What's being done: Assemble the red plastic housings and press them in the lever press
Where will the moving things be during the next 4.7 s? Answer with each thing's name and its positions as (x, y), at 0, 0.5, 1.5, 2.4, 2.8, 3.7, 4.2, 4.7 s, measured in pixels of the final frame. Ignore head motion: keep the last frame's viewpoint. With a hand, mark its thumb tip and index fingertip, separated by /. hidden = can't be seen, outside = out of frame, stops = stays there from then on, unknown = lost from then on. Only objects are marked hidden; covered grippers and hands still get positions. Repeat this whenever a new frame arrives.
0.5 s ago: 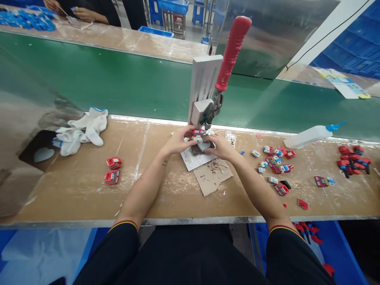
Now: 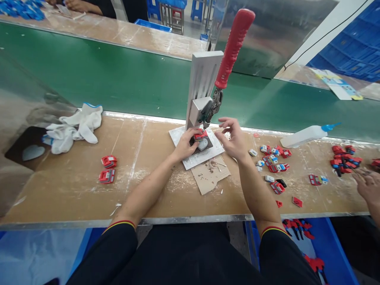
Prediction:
red plastic housing: (109, 162) (109, 162) (109, 162) (107, 161) (165, 159) (196, 161) (201, 169) (203, 168)
red-handled press lever: (234, 49) (237, 63) (224, 132) (213, 135) stops
thin wooden swab stick: (235, 159) (235, 159) (235, 159) (235, 159) (222, 165) (220, 164) (213, 167) (210, 167)
left hand: (197, 142)/(202, 134) (200, 141)/(199, 131) (201, 142)/(201, 134) (118, 157)/(109, 155) (168, 165)/(161, 148) (204, 167)/(199, 157) (210, 174)/(207, 165) (209, 175)/(207, 165)
right hand: (216, 132)/(223, 129) (241, 111)/(255, 94) (212, 132)/(221, 134) (241, 148)/(240, 149) (218, 168)/(219, 163) (218, 162)/(221, 165) (218, 163)/(223, 167) (214, 163)/(218, 167)

